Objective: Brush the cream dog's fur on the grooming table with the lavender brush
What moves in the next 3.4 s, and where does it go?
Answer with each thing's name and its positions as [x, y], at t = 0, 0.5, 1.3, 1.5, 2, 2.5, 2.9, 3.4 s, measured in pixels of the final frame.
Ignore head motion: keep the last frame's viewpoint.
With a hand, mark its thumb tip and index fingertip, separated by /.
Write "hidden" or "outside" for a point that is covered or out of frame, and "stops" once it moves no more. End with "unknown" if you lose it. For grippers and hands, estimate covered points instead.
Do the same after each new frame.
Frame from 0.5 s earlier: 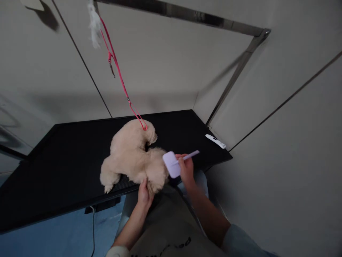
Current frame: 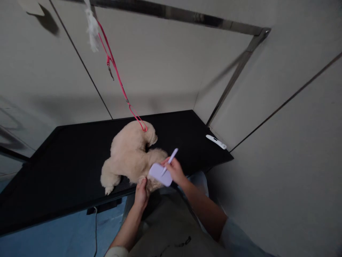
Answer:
lavender slicker brush: [162, 173] [161, 179] [172, 158] [168, 166] [164, 172] [174, 162] [170, 161] [170, 154]
left hand: [148, 177]/[150, 178] [143, 177]/[144, 184] [147, 174]/[147, 172] [145, 173]/[145, 170] [144, 172]/[143, 171] [145, 173]/[145, 171] [148, 176]/[147, 172] [150, 177]/[148, 173]
right hand: [166, 162]/[167, 162] [165, 164]/[166, 163] [170, 156]/[171, 156] [170, 160]/[171, 161] [170, 168]/[170, 166] [174, 161]/[174, 161] [172, 157]/[172, 157] [169, 153]/[170, 152]

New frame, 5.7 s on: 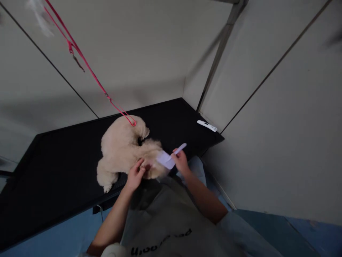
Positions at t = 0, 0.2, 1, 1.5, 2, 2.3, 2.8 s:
lavender slicker brush: [168, 158] [185, 165] [153, 170] [155, 188] [159, 164] [156, 171] [151, 191]
cream fluffy dog: [126, 151] [127, 151] [129, 146] [128, 147] [130, 142] [130, 142] [131, 145]
left hand: [148, 166]/[146, 160] [151, 165]/[150, 164] [159, 155]/[155, 155] [156, 154]/[156, 153] [160, 148]/[160, 146] [157, 146]/[160, 145] [157, 148]/[159, 146]
right hand: [174, 154]/[176, 153] [188, 164]/[189, 164] [150, 189]/[145, 185] [152, 194]/[144, 189] [157, 182]/[152, 172] [155, 183]/[156, 174] [147, 186]/[150, 189]

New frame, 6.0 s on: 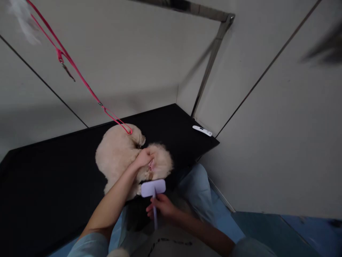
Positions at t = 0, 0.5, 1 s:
lavender slicker brush: [154, 191] [156, 186] [158, 182]
left hand: [156, 154]/[155, 155] [158, 154]/[155, 157] [163, 158]/[160, 163]

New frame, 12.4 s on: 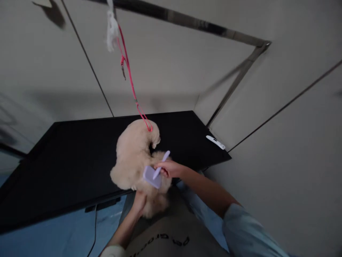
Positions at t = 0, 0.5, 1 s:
lavender slicker brush: [154, 175] [150, 145] [140, 164]
left hand: [153, 186]/[152, 184] [137, 190]/[136, 188] [140, 191]/[136, 188]
right hand: [159, 161]/[163, 163] [143, 150]/[146, 154] [135, 156]/[138, 157]

